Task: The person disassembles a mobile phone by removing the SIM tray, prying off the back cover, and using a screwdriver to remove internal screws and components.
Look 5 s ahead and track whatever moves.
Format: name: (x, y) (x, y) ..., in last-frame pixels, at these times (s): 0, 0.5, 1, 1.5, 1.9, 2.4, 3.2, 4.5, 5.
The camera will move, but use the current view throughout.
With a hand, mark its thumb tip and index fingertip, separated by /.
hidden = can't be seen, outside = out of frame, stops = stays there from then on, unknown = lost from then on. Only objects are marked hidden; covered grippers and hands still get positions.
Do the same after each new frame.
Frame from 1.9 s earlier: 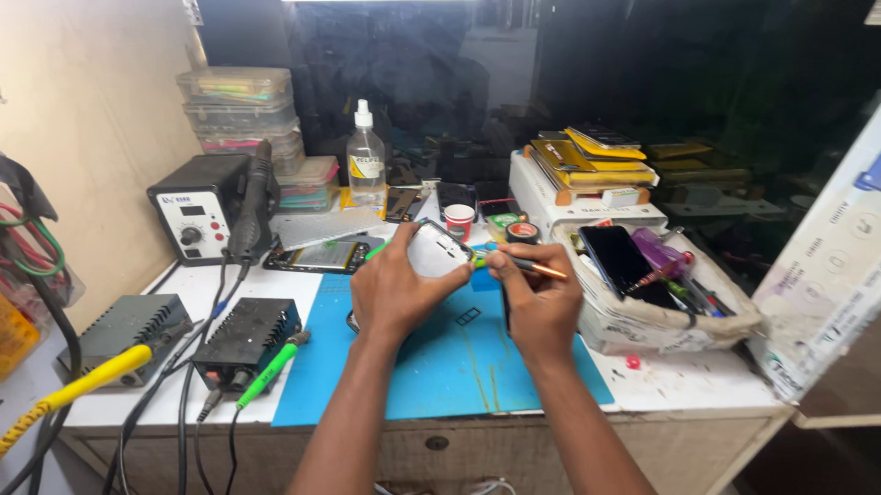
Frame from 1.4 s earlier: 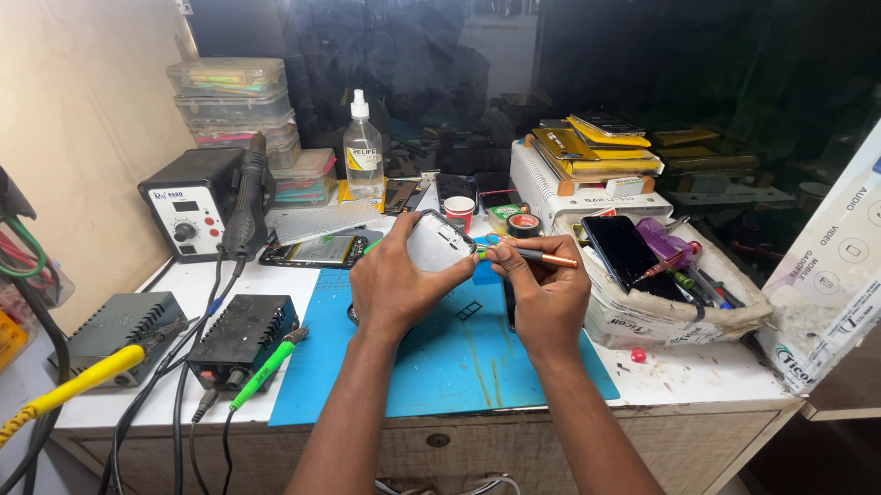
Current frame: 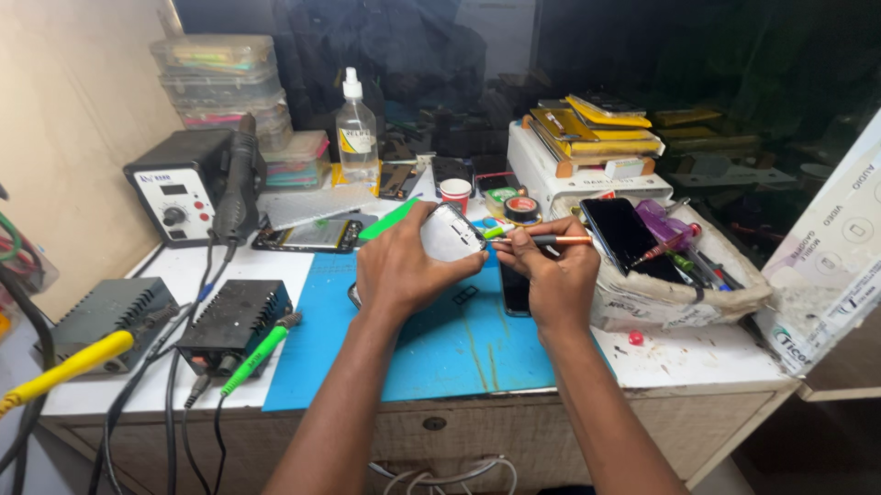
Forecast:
phone body with exposed grey frame: (440, 241) (444, 258) (449, 265) (452, 261) (386, 235) (406, 239) (448, 240) (474, 241) (491, 251)
orange and black precision tool: (548, 241) (528, 237) (512, 250) (515, 247) (543, 234) (478, 273) (517, 240) (574, 256) (603, 250)
left hand: (481, 263)/(430, 211) (479, 282)/(431, 238) (478, 289)/(431, 252) (480, 286)/(434, 245) (383, 179)/(375, 185) (409, 192)/(380, 181) (468, 261)/(446, 173) (476, 281)/(463, 184) (486, 294)/(481, 189)
right hand: (518, 228)/(528, 234) (496, 240)/(508, 242) (487, 254)/(501, 254) (493, 250)/(506, 248) (524, 226)/(515, 217) (443, 270)/(436, 265) (491, 230)/(484, 210) (533, 257)/(531, 245) (561, 263)/(557, 256)

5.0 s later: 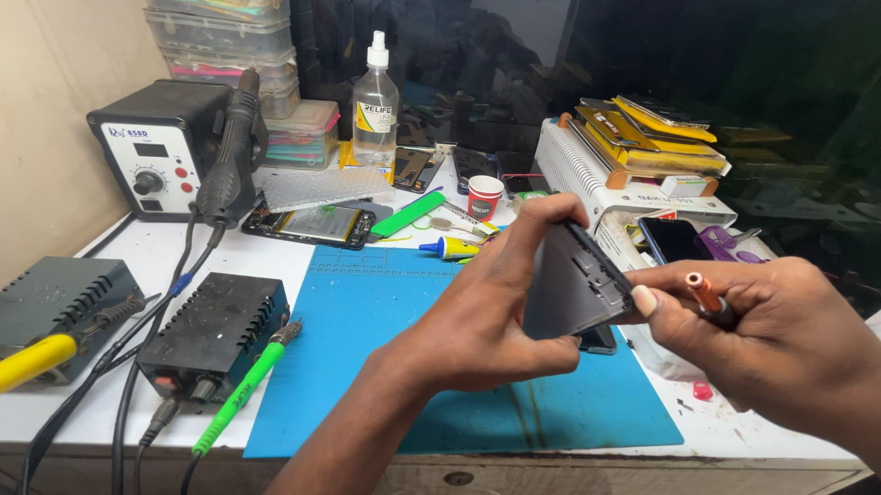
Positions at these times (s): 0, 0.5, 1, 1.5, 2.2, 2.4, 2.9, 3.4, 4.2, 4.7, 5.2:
phone body with exposed grey frame: (564, 286) (602, 307) (488, 235) (500, 244) (503, 244) (502, 241) (488, 253) (446, 279) (442, 257) (434, 239) (443, 242)
orange and black precision tool: (709, 300) (745, 305) (717, 256) (666, 252) (660, 221) (649, 239) (616, 227) (550, 269) (564, 255) (542, 236) (552, 248)
left hand: (570, 351)/(578, 208) (599, 372)/(641, 226) (524, 270)/(490, 177) (529, 281)/(491, 189) (527, 275)/(487, 193) (526, 272)/(483, 191) (507, 287)/(474, 206) (464, 318)/(422, 250) (473, 291)/(421, 216) (487, 250)/(408, 175) (495, 252)/(413, 177)
right hand: (650, 309)/(636, 296) (674, 304)/(664, 312) (775, 240)/(703, 240) (624, 248)/(643, 233) (615, 223)/(631, 222) (605, 226)/(623, 227) (579, 230)/(583, 226) (516, 285)/(516, 271) (533, 250)/(525, 240) (533, 251)/(514, 217) (525, 244)/(512, 223)

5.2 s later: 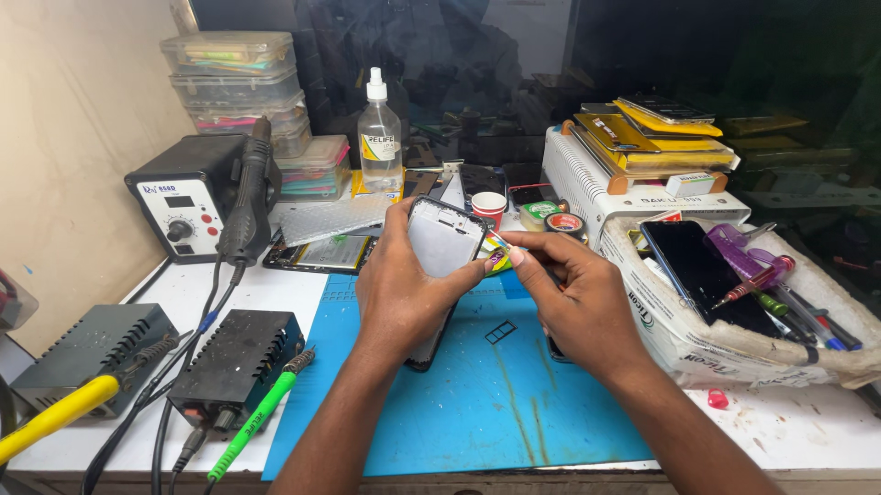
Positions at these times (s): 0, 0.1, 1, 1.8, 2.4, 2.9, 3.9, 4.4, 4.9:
phone body with exposed grey frame: (440, 261) (441, 261) (461, 249) (481, 282) (484, 269) (485, 263) (470, 256) (484, 258) (486, 283)
orange and black precision tool: (544, 260) (544, 260) (540, 259) (548, 271) (554, 279) (555, 271) (559, 255) (565, 257) hidden
left hand: (489, 267)/(409, 203) (490, 267)/(410, 203) (492, 271)/(432, 206) (501, 304)/(457, 265) (519, 299)/(462, 240) (523, 295)/(462, 234) (512, 282)/(449, 227) (519, 291)/(460, 230) (511, 317)/(460, 263)
right hand: (516, 258)/(504, 239) (514, 261)/(502, 242) (520, 256)/(521, 254) (523, 284)/(538, 297) (535, 282)/(533, 291) (535, 279)/(538, 272) (535, 262)/(537, 260) (537, 270)/(541, 267) (522, 300)/(529, 295)

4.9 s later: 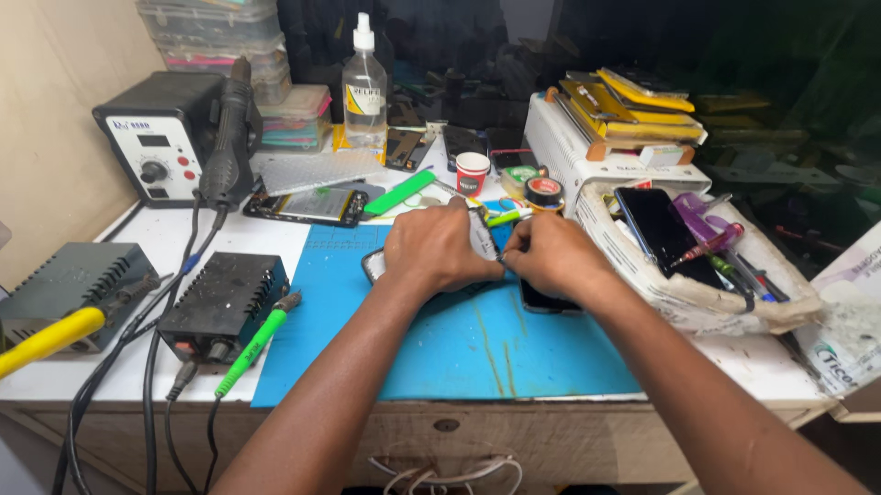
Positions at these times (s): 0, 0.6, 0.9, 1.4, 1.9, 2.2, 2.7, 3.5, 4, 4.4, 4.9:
phone body with exposed grey frame: (475, 242) (449, 243) (449, 245) (450, 245) (453, 223) (433, 209) (407, 250) (448, 206) (453, 213) (468, 233) (478, 253)
orange and black precision tool: hidden hidden hidden (553, 221) (555, 195) (553, 208) (551, 213) (540, 224) (534, 232) (543, 234) (550, 220)
left hand: (498, 274)/(451, 222) (472, 271)/(423, 232) (478, 274)/(426, 232) (474, 276)/(427, 220) (495, 244)/(440, 172) (459, 203)/(423, 156) (404, 157)/(484, 201) (491, 225)/(444, 136) (493, 236)/(458, 141) (493, 267)/(477, 159) (506, 290)/(499, 186)
right hand: (508, 259)/(514, 256) (484, 266)/(487, 257) (484, 265)/(486, 260) (537, 227)/(542, 228) (520, 184)/(504, 192) (519, 193)/(496, 193) (512, 202)/(499, 199) (505, 211)/(490, 193) (505, 224)/(492, 197) (506, 226)/(489, 208) (515, 220)/(507, 238)

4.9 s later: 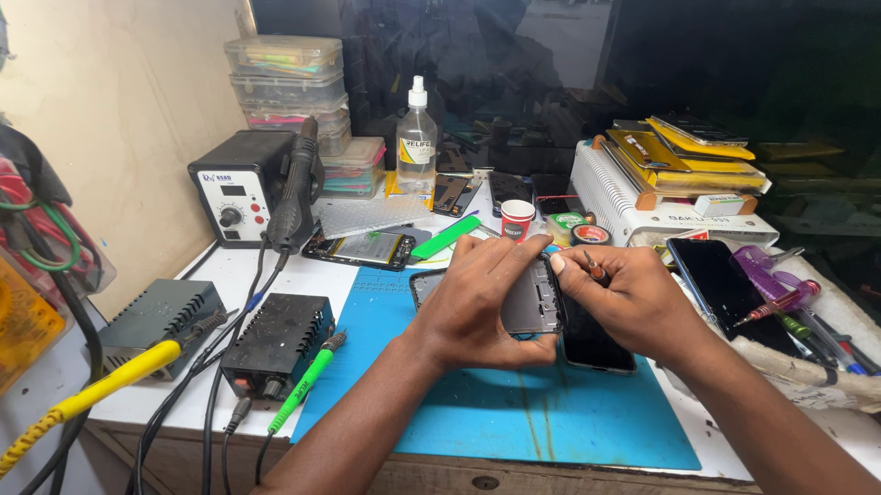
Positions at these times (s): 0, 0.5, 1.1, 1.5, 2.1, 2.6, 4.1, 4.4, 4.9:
phone body with exposed grey frame: (520, 302) (534, 307) (484, 207) (438, 252) (440, 255) (436, 249) (417, 255) (419, 256) (449, 252)
orange and black precision tool: (595, 271) (622, 266) (584, 258) (538, 284) (539, 286) (537, 290) (527, 302) (521, 303) (505, 321)
left hand: (549, 342)/(543, 237) (560, 353)/(544, 215) (435, 196)/(385, 197) (457, 215)/(384, 200) (462, 215)/(385, 207) (465, 231)/(400, 183) (437, 226)/(368, 202) (440, 228)/(369, 199) (480, 247)/(421, 185)
right hand: (558, 270)/(550, 287) (574, 276)/(564, 286) (531, 237)/(538, 230) (500, 276)/(476, 260) (505, 285)/(486, 260) (493, 304)/(483, 291) (500, 306)/(489, 293) (500, 310)/(487, 298) (502, 331)/(498, 319)

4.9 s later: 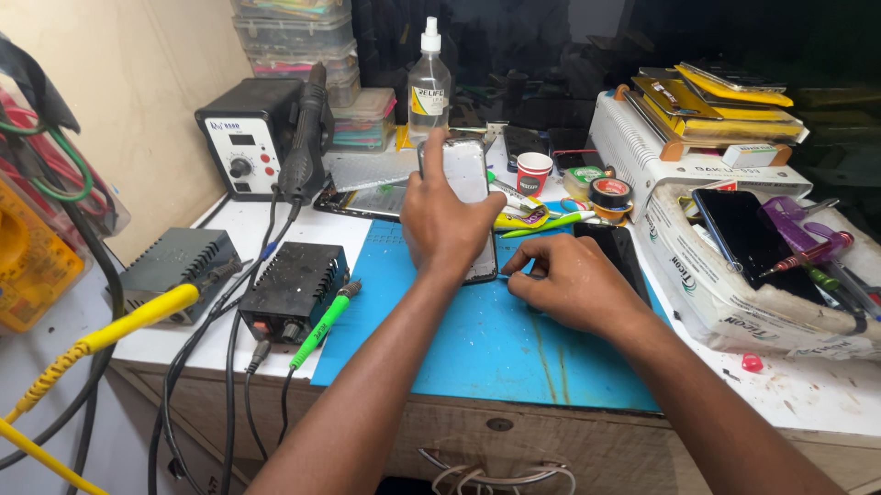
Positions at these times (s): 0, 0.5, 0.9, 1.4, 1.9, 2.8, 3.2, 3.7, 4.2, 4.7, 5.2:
phone body with exposed grey frame: (463, 203) (450, 201) (458, 210) (468, 211) (467, 204) (501, 230) (504, 241) (504, 246) (506, 247) (505, 248) (476, 240)
orange and black precision tool: (520, 274) (553, 249) (573, 185) (546, 227) (562, 215) (579, 222) (587, 222) (593, 222) (597, 220) (597, 222) (563, 235)
left hand: (495, 198)/(433, 132) (488, 194)/(414, 134) (468, 168)/(421, 141) (474, 166)/(422, 153) (495, 193)/(407, 163) (523, 270)/(469, 163) (518, 282)/(490, 173) (513, 288)/(490, 181) (513, 291)/(493, 184) (515, 289)/(494, 180) (496, 278)/(450, 177)
right hand: (517, 284)/(512, 272) (532, 265)/(533, 259) (535, 183)/(563, 202) (513, 227)/(534, 232) (524, 222)/(543, 229) (539, 216)/(571, 212) (554, 209)/(579, 205) (559, 205)/(584, 204) (570, 197)/(585, 204) (560, 207)/(587, 209) (555, 211)/(545, 200)

